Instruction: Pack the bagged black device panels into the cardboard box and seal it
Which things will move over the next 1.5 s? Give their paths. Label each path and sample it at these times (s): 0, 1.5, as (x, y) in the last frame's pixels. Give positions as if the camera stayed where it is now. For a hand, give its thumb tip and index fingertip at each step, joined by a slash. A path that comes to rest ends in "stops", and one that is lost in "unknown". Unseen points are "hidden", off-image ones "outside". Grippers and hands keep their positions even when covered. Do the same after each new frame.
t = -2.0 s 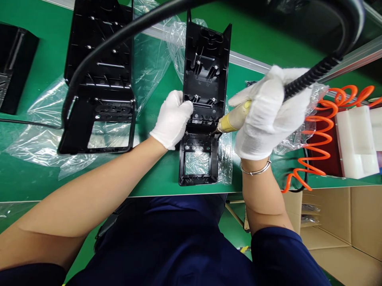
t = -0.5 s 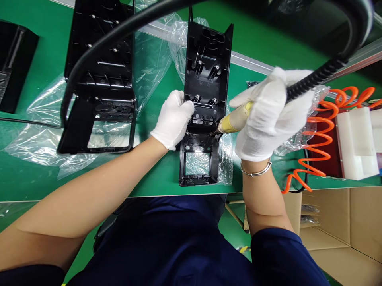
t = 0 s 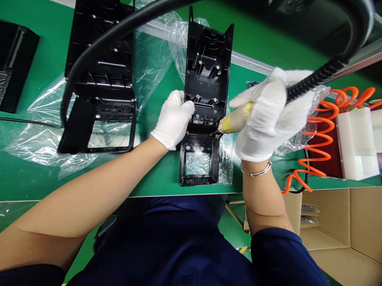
right hand: (271, 68)/(258, 86) (274, 67)/(268, 87)

